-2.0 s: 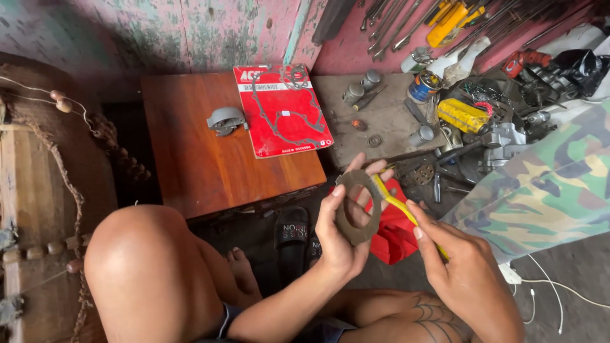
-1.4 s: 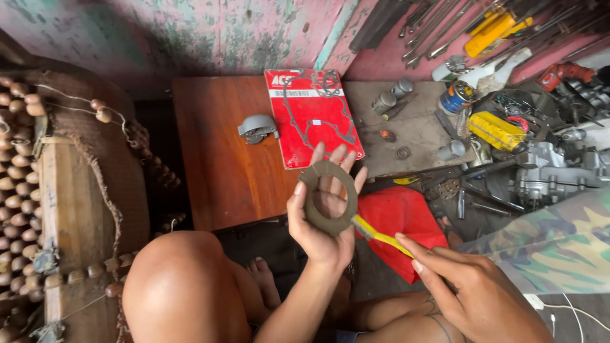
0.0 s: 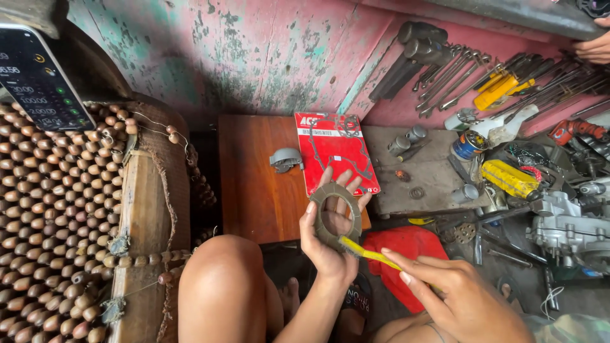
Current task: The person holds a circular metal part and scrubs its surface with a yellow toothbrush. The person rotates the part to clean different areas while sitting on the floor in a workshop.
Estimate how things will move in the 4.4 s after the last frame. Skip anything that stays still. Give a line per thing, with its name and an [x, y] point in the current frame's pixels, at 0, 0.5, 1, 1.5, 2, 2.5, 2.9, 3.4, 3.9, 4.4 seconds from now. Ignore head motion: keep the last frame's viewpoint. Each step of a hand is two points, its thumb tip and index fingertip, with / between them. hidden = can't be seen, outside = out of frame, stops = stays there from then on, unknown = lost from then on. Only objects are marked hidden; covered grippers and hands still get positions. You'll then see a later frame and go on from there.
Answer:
ring-shaped clutch plate: [335, 217] [333, 221] [325, 218] [324, 211] [331, 210] [340, 220] [350, 227] [361, 234] [358, 242] [368, 226]
yellow toothbrush: [380, 258] [377, 266] [375, 251] [377, 246] [381, 241] [390, 255] [402, 251] [412, 263] [405, 272] [427, 257]
left hand: [312, 205]/[331, 169] [306, 211]/[326, 172] [300, 209]/[318, 171] [297, 203]/[316, 167] [304, 201]/[323, 167] [314, 209]/[334, 173] [325, 215]/[345, 179] [335, 219]/[358, 183] [333, 219]/[367, 189] [348, 189]/[387, 175]
right hand: [408, 277]/[385, 247] [407, 285]/[383, 255] [399, 272]/[377, 243] [402, 265]/[380, 237] [405, 263]/[383, 237] [418, 281]/[393, 252] [427, 277]/[406, 248] [439, 290]/[418, 258] [436, 311]/[418, 271] [453, 299]/[437, 257]

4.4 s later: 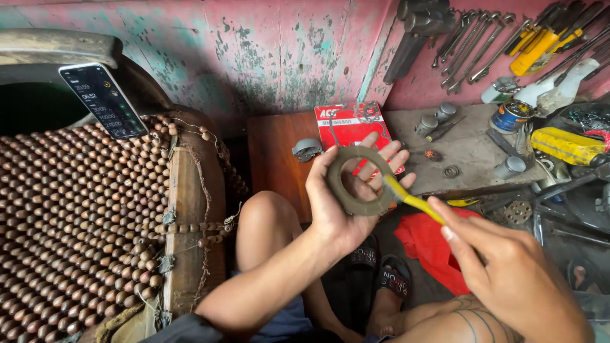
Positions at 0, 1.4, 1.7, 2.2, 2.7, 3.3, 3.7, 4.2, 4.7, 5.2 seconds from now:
ring-shaped clutch plate: [360, 181] [300, 218] [294, 208] [279, 185] [274, 182] stops
yellow toothbrush: [419, 204] [331, 198] [331, 196] [324, 218] [319, 222] [318, 214] [308, 223] [303, 217] [308, 219] [309, 224]
left hand: [336, 149]/[375, 135] [292, 178]/[334, 193] [284, 172]/[326, 182] [261, 156]/[303, 156] [257, 154]/[299, 155] stops
right hand: [447, 241]/[428, 203] [358, 225]/[337, 193] [356, 218]/[336, 188] [352, 237]/[330, 209] [354, 238]/[329, 211] [347, 232]/[326, 203] [345, 239]/[319, 211] [338, 223]/[314, 204] [346, 226]/[319, 207] [349, 237]/[322, 211]

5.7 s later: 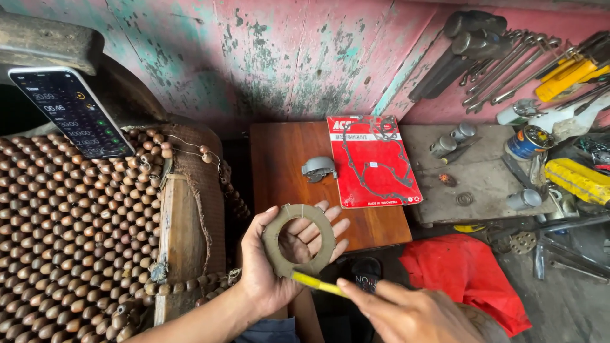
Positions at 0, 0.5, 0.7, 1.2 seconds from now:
yellow toothbrush: [334, 289] [341, 289] [350, 279] [353, 272]
right hand: [377, 307]/[347, 272] [388, 309]/[357, 273] [386, 302]/[360, 272] [390, 300]/[363, 267]

